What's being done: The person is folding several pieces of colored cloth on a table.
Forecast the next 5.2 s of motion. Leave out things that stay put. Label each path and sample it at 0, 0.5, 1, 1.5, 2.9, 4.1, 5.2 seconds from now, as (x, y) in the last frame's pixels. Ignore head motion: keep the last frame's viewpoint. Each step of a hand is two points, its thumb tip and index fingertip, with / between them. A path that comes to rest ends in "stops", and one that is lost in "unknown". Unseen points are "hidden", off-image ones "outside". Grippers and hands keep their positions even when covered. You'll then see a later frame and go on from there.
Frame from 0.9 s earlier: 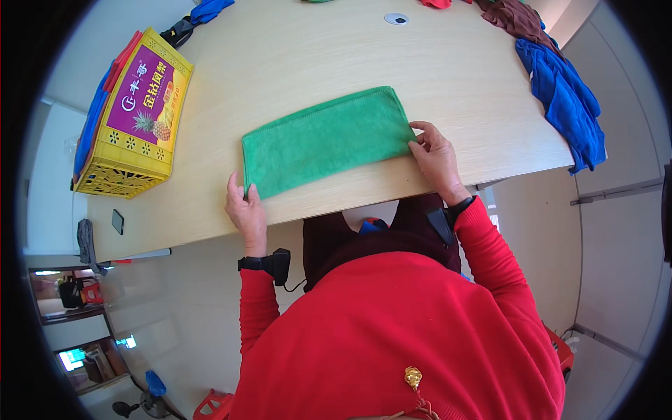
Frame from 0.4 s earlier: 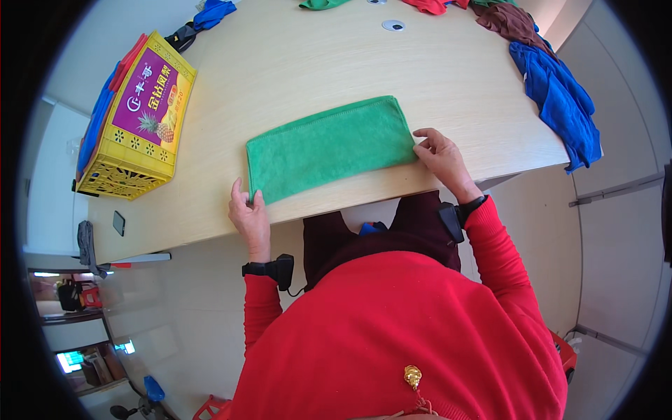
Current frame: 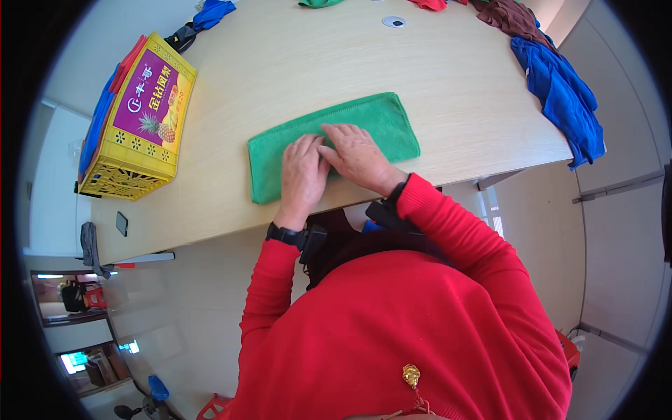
green towel: (334, 147) (330, 147) (332, 147) hidden (346, 156) stops
left hand: (322, 158)/(318, 137) (304, 160)/(288, 138) (278, 157)/(259, 141) unknown
right hand: (323, 149)/(325, 127) (361, 137)/(367, 108) unknown

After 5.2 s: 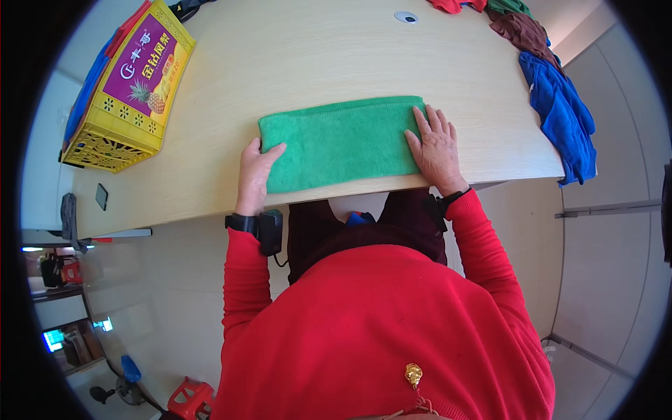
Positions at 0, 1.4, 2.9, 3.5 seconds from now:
green towel: (344, 144) (372, 128) (372, 131) (355, 136)
left hand: (283, 142)/(280, 141) (383, 100)/(373, 103) (362, 160)/(358, 121) (355, 137)/(341, 107)
right hand: (408, 132)/(418, 107) (340, 201)/(339, 173) (343, 131)/(350, 106) (370, 121)/(379, 95)

